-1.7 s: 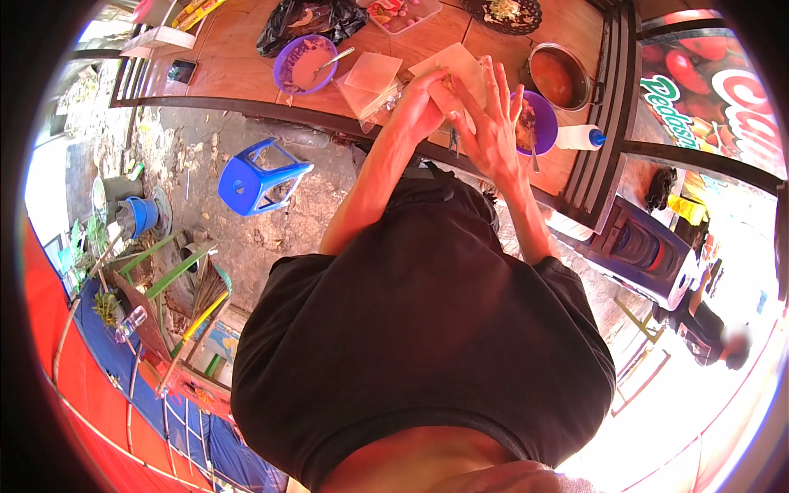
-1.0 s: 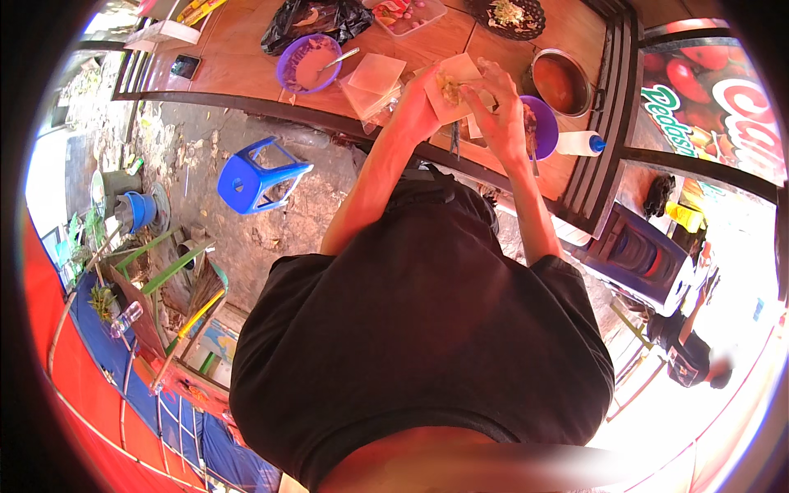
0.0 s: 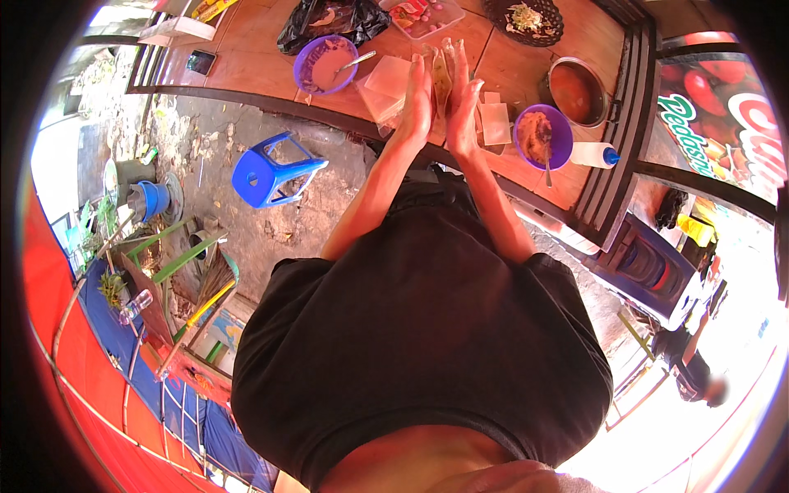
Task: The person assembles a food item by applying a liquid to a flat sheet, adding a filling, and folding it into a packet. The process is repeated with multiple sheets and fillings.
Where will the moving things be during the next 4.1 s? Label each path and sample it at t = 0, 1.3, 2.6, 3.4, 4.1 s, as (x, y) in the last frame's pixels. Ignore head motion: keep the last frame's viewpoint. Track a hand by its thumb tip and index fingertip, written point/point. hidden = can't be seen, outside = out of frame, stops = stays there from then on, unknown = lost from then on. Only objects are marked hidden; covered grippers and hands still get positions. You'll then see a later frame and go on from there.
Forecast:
pale pastry wrapper with filling: (441, 86) (439, 82) (463, 76) (420, 68) (372, 25)
left hand: (411, 59)/(435, 51) (421, 43)/(442, 39) (441, 58)/(446, 44) (414, 60)/(417, 59) (360, 15)/(365, 20)
right hand: (480, 81)/(460, 44) (447, 111)/(466, 46) (472, 64)/(495, 40) (429, 57)/(454, 19) (370, 15)/outside

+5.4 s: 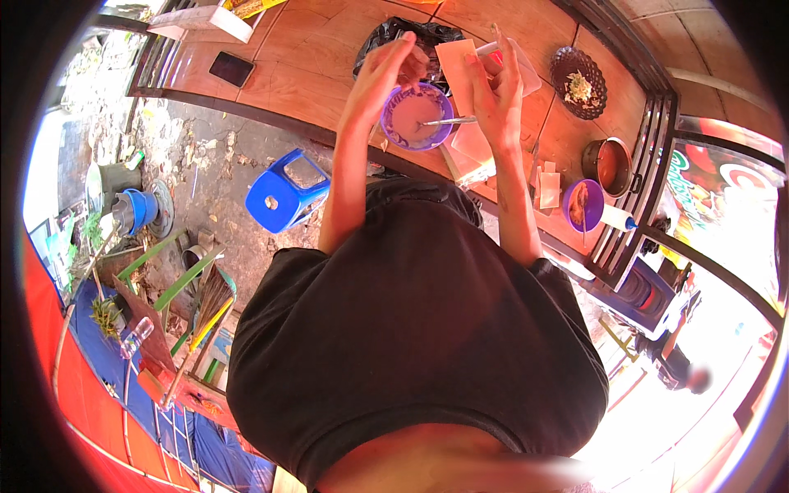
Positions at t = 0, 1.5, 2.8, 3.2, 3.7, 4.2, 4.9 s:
pale pastry wrapper with filling: (457, 74) (448, 67) (401, 64) (393, 67) (411, 74) stops
metal spoon: (446, 121) (446, 121) (438, 122) (450, 124) (459, 95) (461, 81) (476, 63)
left hand: (409, 38)/(422, 64) (427, 59)/(429, 58) (415, 58)/(408, 49) (393, 57)/(395, 53) (402, 62)/(409, 63) (415, 67)/(425, 66) (409, 67)/(420, 64)
right hand: (467, 60)/(491, 32) (452, 51)/(462, 19) (442, 123)/(440, 119) (468, 123)/(464, 120) (494, 98)/(484, 93) (494, 82)/(485, 81) (516, 75)/(501, 71)

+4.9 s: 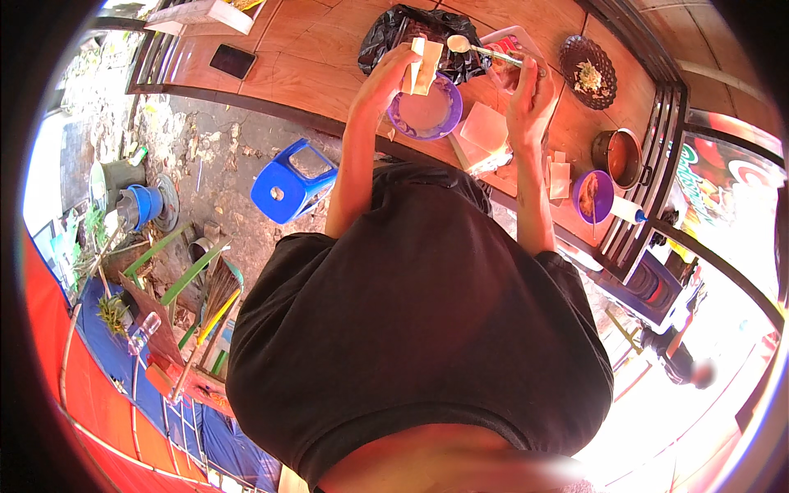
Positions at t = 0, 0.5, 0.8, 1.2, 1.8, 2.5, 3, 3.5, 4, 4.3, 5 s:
pale pastry wrapper with filling: (423, 67) (411, 59) (418, 60) (425, 65) (426, 64) (425, 64) (420, 58) (418, 57) stops
metal spoon: (486, 52) (473, 77) (469, 73) (474, 53) (474, 54) (480, 47) (466, 76) stops
left hand: (416, 55)/(427, 52) (402, 47)/(410, 48) (410, 50)/(420, 49) (417, 54)/(430, 48) (418, 55)/(431, 48) (417, 53)/(431, 48) (407, 49)/(419, 51) (403, 48)/(415, 47) (398, 44)/(418, 35) (397, 43)/(415, 35) (403, 43)/(422, 41)
right hand: (527, 64)/(511, 60) (519, 83)/(499, 83) (513, 73)/(493, 74) (512, 54)/(498, 52) (512, 56)/(498, 55) (516, 55)/(502, 52) (507, 78)/(488, 81) (509, 85)/(492, 78) (504, 85)/(492, 73) (521, 87)/(497, 82) (516, 89)/(495, 82)

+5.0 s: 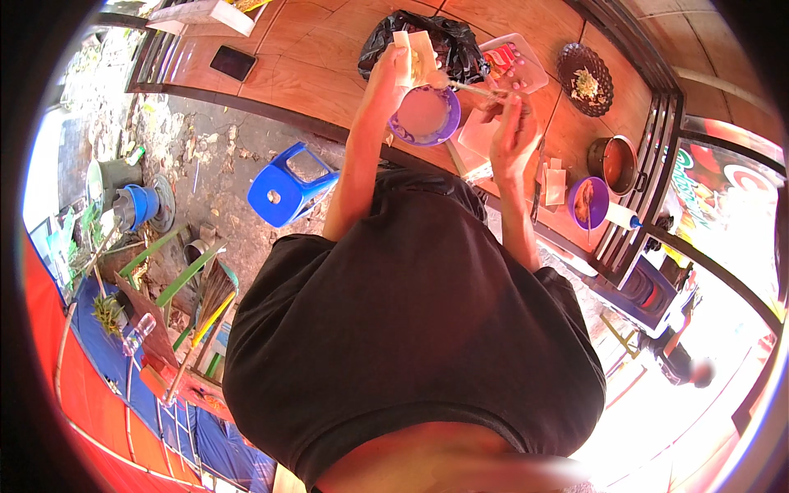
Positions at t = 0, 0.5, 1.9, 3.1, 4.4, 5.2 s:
pale pastry wrapper with filling: (417, 58) (433, 73) (437, 75) (435, 76) (428, 57) (439, 55)
metal spoon: (469, 88) (486, 63) (481, 67) (484, 56) (449, 115) (449, 115)
left hand: (403, 49)/(422, 48) (426, 63)/(436, 69) (430, 65)/(442, 68) (422, 61)/(438, 66) (431, 50)/(428, 40) (439, 48)/(432, 36)
right hand: (515, 97)/(494, 90) (537, 59)/(517, 63) (502, 74)/(497, 71) (518, 55)/(507, 57) (449, 89)/(454, 85) (467, 65)/(470, 66)

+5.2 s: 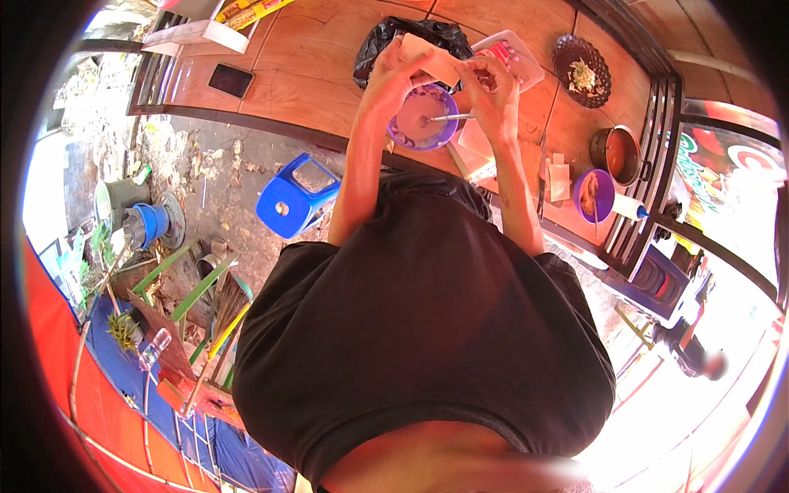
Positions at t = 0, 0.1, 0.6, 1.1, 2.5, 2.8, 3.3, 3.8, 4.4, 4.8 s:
pale pastry wrapper with filling: (430, 59) (430, 58) (426, 56) (432, 58) (442, 77) (441, 78) (438, 82) (436, 90) (437, 70) (435, 64)
left hand: (429, 53)/(422, 41) (434, 57)/(419, 39) (437, 57)/(425, 45) (441, 59)/(427, 46) (450, 81)/(438, 58) (446, 82)/(437, 62) (445, 82)/(430, 79) (437, 88)/(425, 89) (441, 65)/(441, 71) (431, 55)/(435, 56)
right hand: (459, 68)/(463, 68) (459, 67)/(463, 65) (456, 76)/(459, 71) (454, 88)/(455, 66) (453, 74)/(452, 52) (455, 78)/(444, 46) (447, 84)/(438, 52) (447, 85)/(435, 63) (456, 85)/(461, 75) (457, 81)/(461, 72)

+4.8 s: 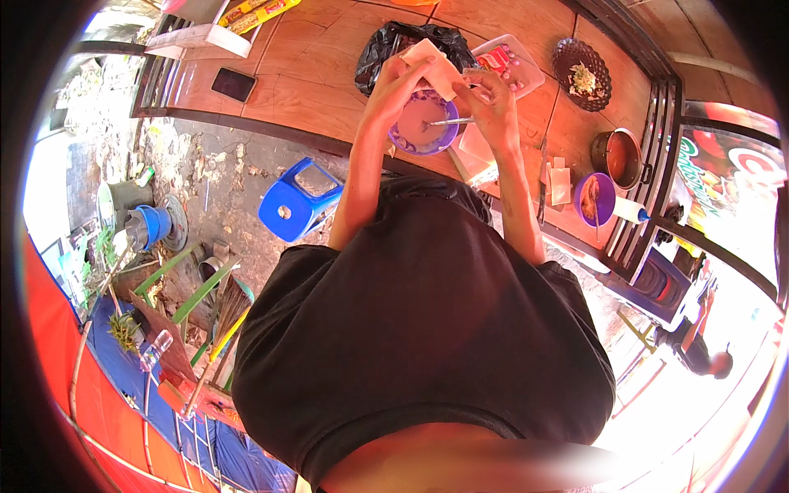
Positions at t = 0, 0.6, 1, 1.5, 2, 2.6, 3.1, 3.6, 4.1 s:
left hand: (431, 60)/(435, 61) (443, 61)/(436, 64) (445, 62)/(441, 58) (447, 69)/(441, 63) (448, 76)/(441, 76) (445, 77)/(431, 78) (444, 76)/(431, 77) stops
right hand: (457, 86)/(462, 77) (455, 88)/(459, 64) (450, 95)/(455, 62) (455, 88)/(453, 55) (446, 89)/(435, 49) (458, 79)/(440, 49) (448, 80)/(438, 55) (457, 75)/(449, 54) (440, 88)/(428, 61)

